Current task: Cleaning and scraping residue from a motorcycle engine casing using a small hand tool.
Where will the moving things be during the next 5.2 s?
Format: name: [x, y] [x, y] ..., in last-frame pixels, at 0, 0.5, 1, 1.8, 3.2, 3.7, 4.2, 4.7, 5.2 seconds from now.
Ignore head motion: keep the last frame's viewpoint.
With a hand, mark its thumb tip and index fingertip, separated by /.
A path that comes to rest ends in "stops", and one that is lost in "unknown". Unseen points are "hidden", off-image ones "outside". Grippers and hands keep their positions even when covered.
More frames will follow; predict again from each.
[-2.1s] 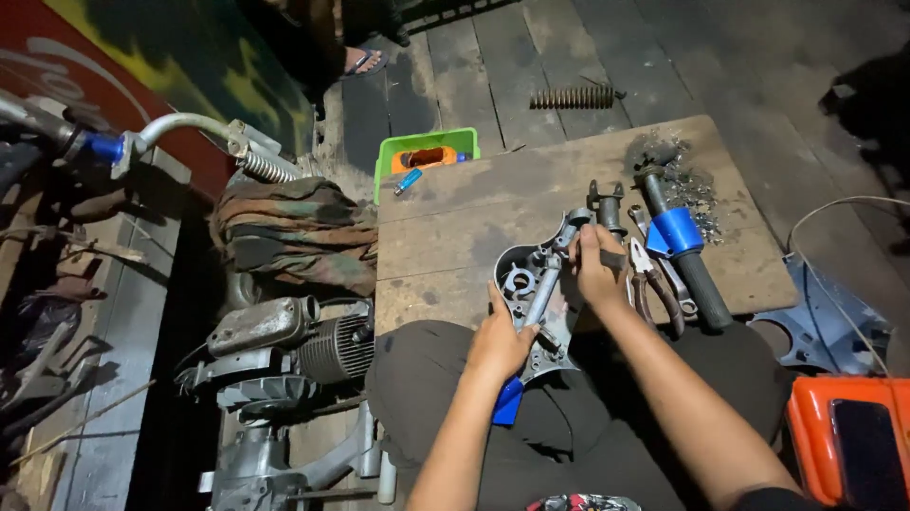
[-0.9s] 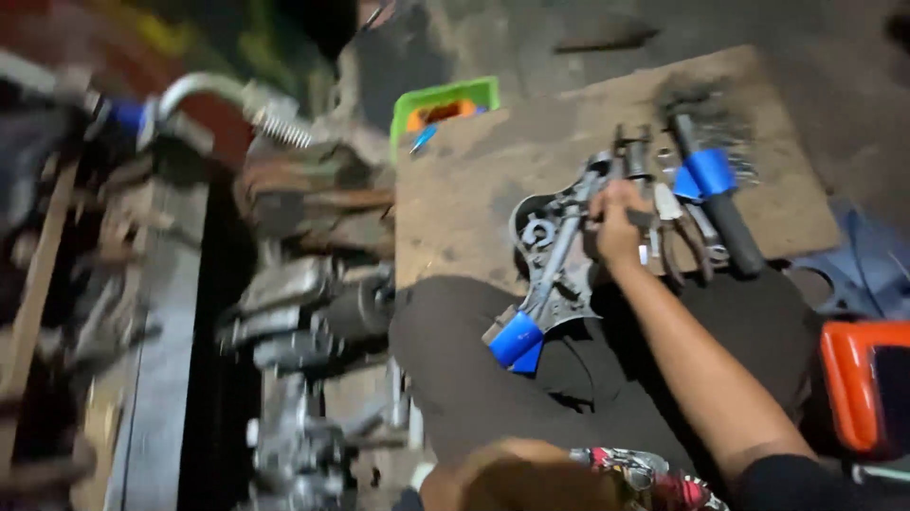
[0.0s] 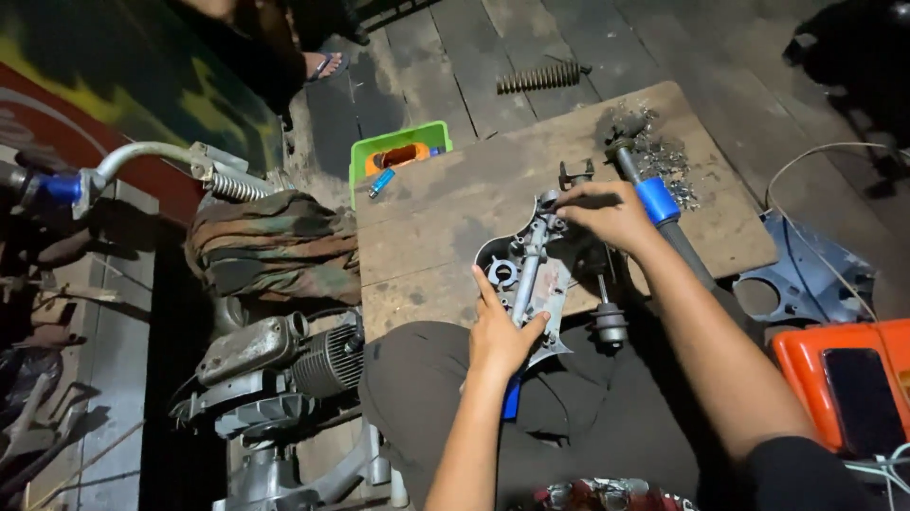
flat dark scraping tool: [590, 202] [565, 213] [567, 210] [548, 186] [545, 195] [552, 194] [551, 196] [555, 191] [575, 181]
right hand: [559, 215]/[559, 201] [552, 219]/[543, 213] [549, 217]/[544, 210] [531, 204]/[536, 200] [537, 212]/[545, 210] [536, 206]/[545, 208] [537, 205]/[541, 205] [538, 201]/[546, 204] [543, 195]/[550, 192]

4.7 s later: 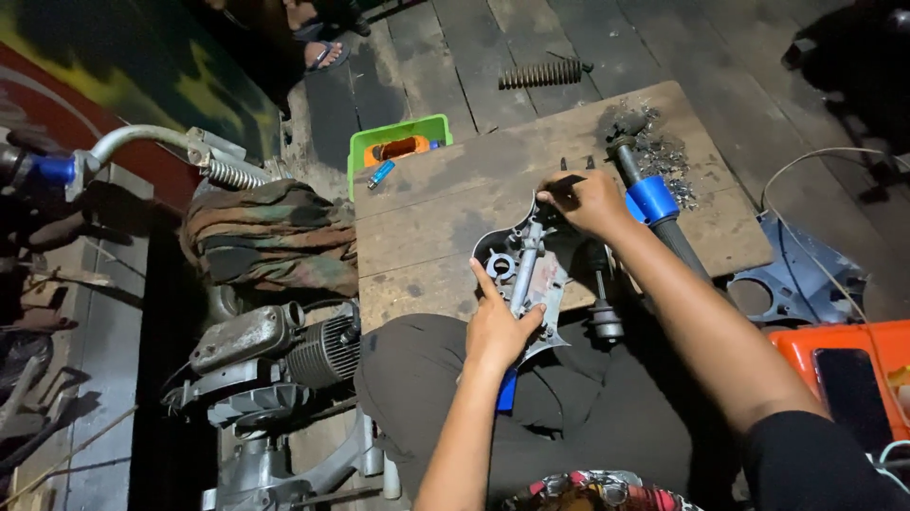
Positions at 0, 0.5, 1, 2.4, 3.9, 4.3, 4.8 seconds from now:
flat dark scraping tool: [560, 185] [581, 176] [585, 180] [581, 235] [568, 239] stops
right hand: [543, 194]/[551, 198] [548, 189]/[555, 186] [557, 188]/[559, 184] [554, 225]/[553, 221] [551, 219]/[549, 219] stops

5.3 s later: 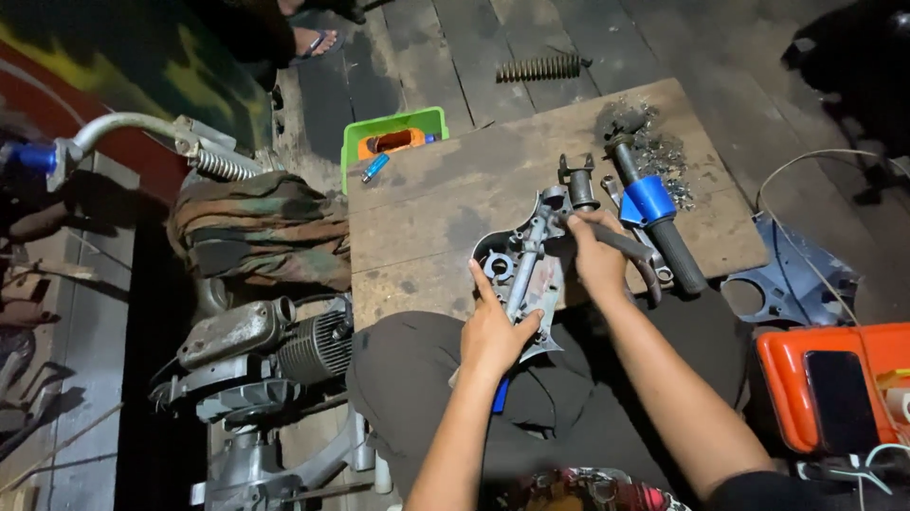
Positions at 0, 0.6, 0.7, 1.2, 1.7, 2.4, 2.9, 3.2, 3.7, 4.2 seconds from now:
flat dark scraping tool: [614, 237] [574, 238] [574, 235] [566, 240] [583, 228] [582, 239] [591, 235] stops
right hand: [572, 223]/[573, 222] [551, 219]/[552, 218] [552, 222]/[552, 219] [550, 224]/[549, 223] [556, 216]/[558, 216] stops

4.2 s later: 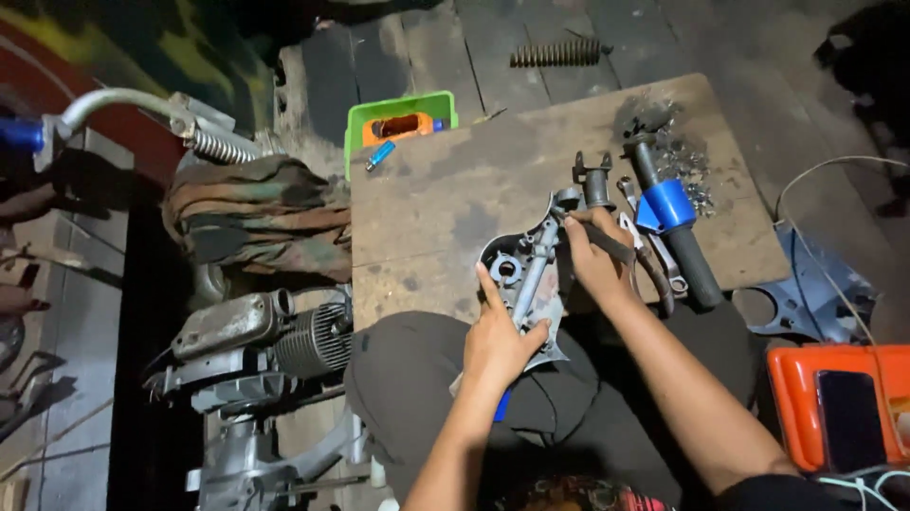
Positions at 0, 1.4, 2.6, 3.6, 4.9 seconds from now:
flat dark scraping tool: [603, 240] [597, 234] [585, 244] [584, 221] [589, 236]
left hand: [540, 324]/[475, 270] [549, 258]/[527, 217] stops
right hand: [571, 219]/[570, 218] [566, 211]/[565, 210] [562, 215]/[560, 220] [559, 205]/[558, 208] [559, 218]/[561, 220]

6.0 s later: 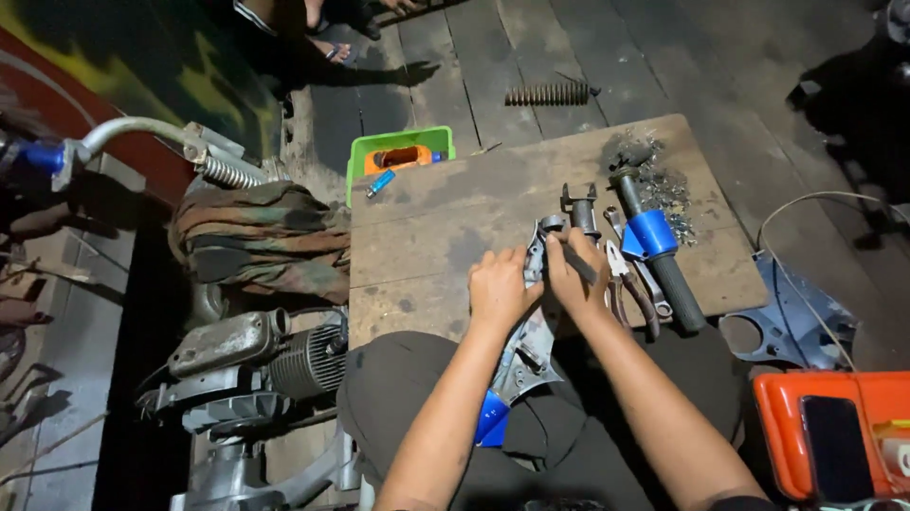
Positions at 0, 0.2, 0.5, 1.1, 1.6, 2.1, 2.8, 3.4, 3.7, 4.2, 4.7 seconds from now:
flat dark scraping tool: [576, 261] [576, 268] [572, 266] [557, 272] [591, 240] [562, 285] [568, 285] [580, 263] [576, 256] [581, 262] [602, 257]
right hand: [553, 239]/[554, 242] [550, 245]/[551, 247] [549, 244]/[551, 246] [541, 260]/[541, 250] [557, 241]/[555, 233] [544, 275]/[539, 259] [548, 271]/[540, 254] [554, 252]/[548, 245] [550, 245]/[545, 241] [556, 242]/[552, 241] [566, 235]/[562, 236]

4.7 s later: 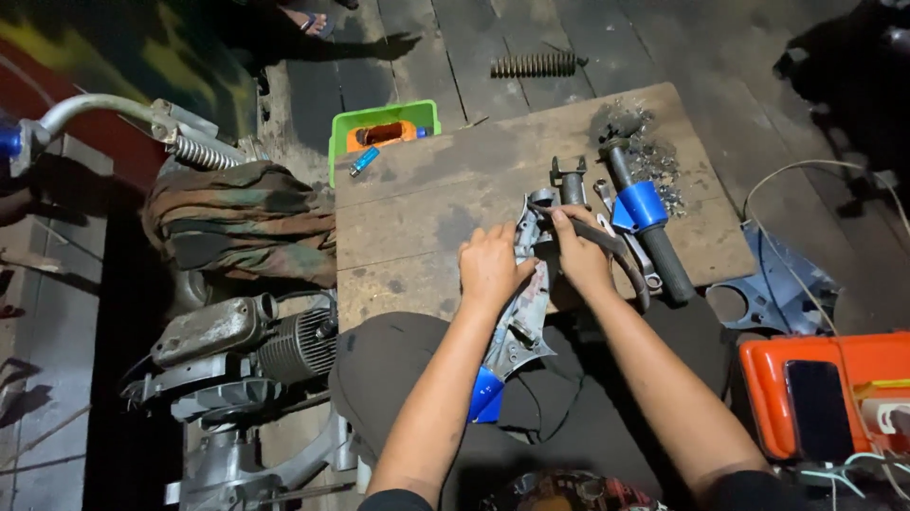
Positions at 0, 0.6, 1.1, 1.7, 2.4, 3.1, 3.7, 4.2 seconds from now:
flat dark scraping tool: [591, 234] [563, 253] [550, 266] [571, 263] [558, 251] [551, 267] stops
right hand: [556, 213]/[551, 214] [537, 227]/[532, 222] [527, 237]/[527, 230] [545, 234]/[538, 231] [534, 231]/[533, 220] [534, 233]/[535, 229] stops

